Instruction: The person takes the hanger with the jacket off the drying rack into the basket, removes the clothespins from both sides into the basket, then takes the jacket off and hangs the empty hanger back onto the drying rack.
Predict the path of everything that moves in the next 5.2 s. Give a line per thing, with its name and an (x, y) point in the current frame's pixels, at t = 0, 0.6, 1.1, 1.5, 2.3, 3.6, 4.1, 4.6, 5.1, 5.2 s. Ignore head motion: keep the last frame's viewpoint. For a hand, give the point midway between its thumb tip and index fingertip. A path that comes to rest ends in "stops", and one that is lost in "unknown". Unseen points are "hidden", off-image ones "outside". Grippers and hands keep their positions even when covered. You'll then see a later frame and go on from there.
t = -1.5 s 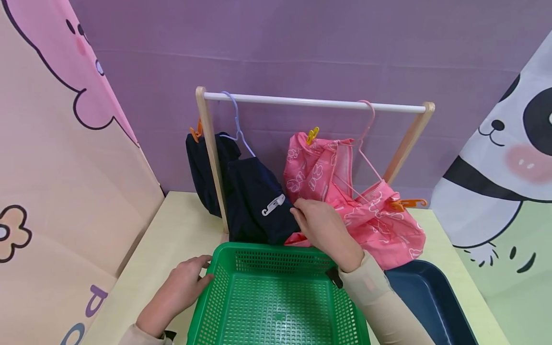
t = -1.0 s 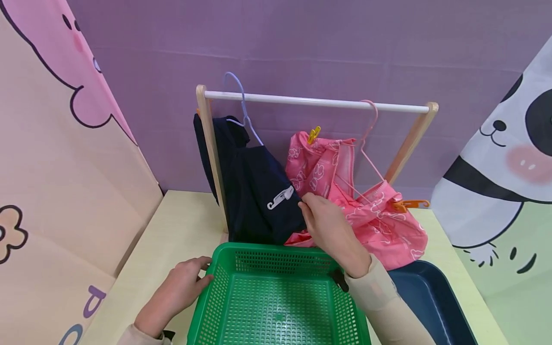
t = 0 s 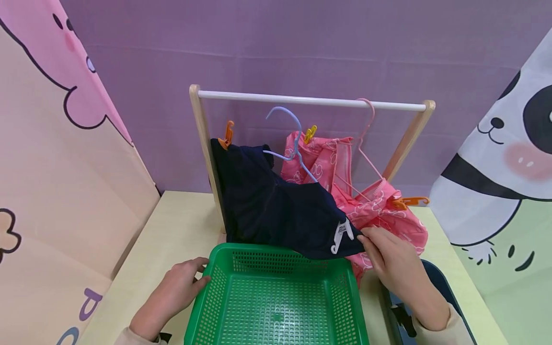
navy jacket: (276, 206) (283, 223) (286, 230) (286, 234) (275, 254) stops
lavender wire hanger: (291, 170) (300, 197) (294, 212) (294, 218) (283, 262) (286, 257) stops
white clothespin: (342, 235) (360, 251) (363, 258) (365, 264) (353, 298) (351, 295) (350, 293) (351, 291) stops
orange clothespin: (227, 135) (219, 164) (209, 185) (204, 211) (206, 272) (212, 264) stops
left hand: (206, 269) (195, 230) (196, 189) (190, 218) (194, 282) (198, 276) stops
right hand: (348, 239) (364, 249) (366, 255) (367, 260) (354, 290) (352, 290) (345, 296) stops

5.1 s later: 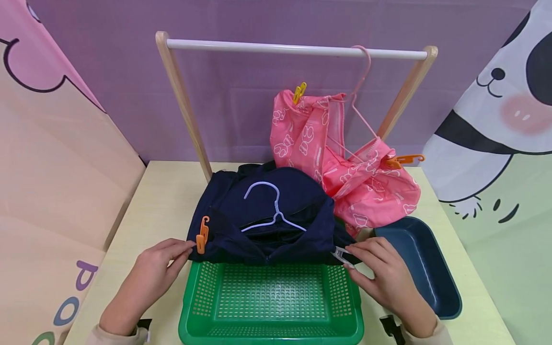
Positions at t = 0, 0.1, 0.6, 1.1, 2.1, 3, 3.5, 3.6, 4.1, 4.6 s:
white clothespin: (342, 256) (342, 256) (346, 256) (359, 256) (398, 255) (382, 240) stops
right hand: (337, 257) (338, 257) (341, 258) (356, 258) (387, 253) (381, 250) (343, 244) (334, 242) (277, 246) (215, 240)

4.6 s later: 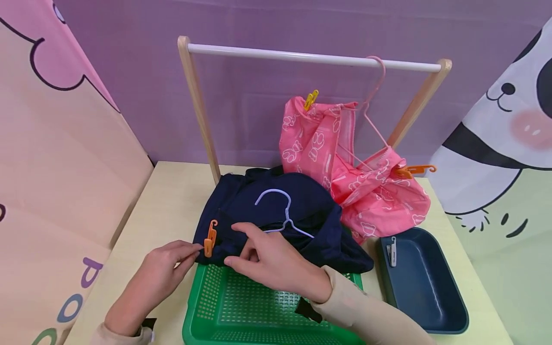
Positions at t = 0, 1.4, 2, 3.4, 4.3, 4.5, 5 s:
orange clothespin: (210, 239) (205, 244) (205, 240) (330, 256) (413, 265) (413, 269) (393, 272)
right hand: (224, 242) (196, 250) (194, 243) (321, 256) (397, 265) (397, 269) (398, 271)

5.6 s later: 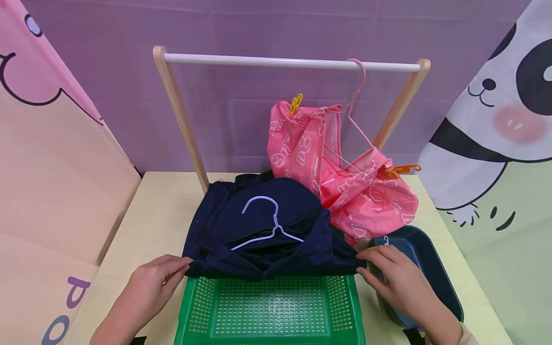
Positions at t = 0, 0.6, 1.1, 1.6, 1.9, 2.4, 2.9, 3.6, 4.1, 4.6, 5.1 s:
lavender wire hanger: (275, 238) (276, 237) (277, 235) (277, 234) (262, 271) (265, 272) (266, 255) (267, 240) (255, 238) (247, 235) (237, 228)
left hand: (185, 263) (186, 264) (193, 262) (202, 257) (230, 252) (237, 253) (232, 255) (233, 241) (221, 239) (214, 236) (205, 230)
right hand: (347, 264) (333, 265) (332, 262) (333, 260) (327, 260) (326, 259) (326, 256) (312, 255) (332, 258) (337, 256) (341, 254)

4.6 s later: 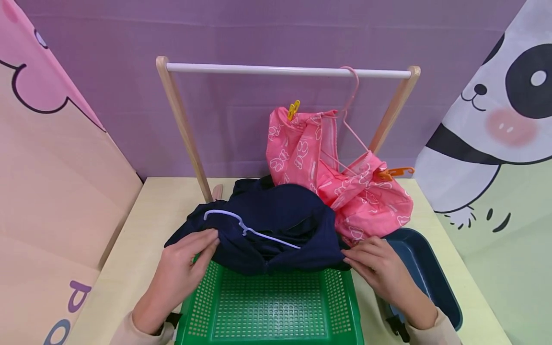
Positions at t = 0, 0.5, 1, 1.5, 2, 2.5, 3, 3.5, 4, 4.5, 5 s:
lavender wire hanger: (246, 237) (236, 230) (225, 225) (231, 227) (231, 227) (231, 224) (229, 222) (228, 220) (222, 213) (227, 214) (228, 218)
left hand: (213, 238) (204, 232) (193, 229) (201, 230) (201, 231) (200, 228) (198, 227) (196, 224) (189, 219) (195, 219) (197, 224)
right hand: (334, 258) (338, 256) (355, 259) (342, 255) (332, 249) (337, 249) (342, 251) (353, 259) (359, 268) (343, 266) (328, 251)

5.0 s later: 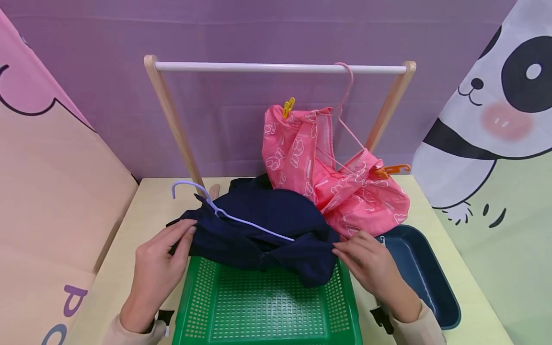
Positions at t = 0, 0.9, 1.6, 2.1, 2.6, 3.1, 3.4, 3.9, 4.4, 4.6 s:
navy jacket: (263, 234) (264, 235) (259, 236) (251, 234) (248, 235) (254, 239) (255, 239) stops
lavender wire hanger: (223, 219) (225, 217) (230, 220) (242, 225) (246, 228) (276, 232) (304, 225) (349, 194) (298, 138) (271, 122)
left hand: (191, 226) (189, 221) (195, 224) (204, 226) (207, 229) (200, 236) (202, 239) (200, 242) (203, 246) (202, 246)
right hand: (325, 251) (332, 272) (308, 273) (270, 230) (263, 226) (295, 222) (325, 217) (372, 189) (317, 128) (290, 110)

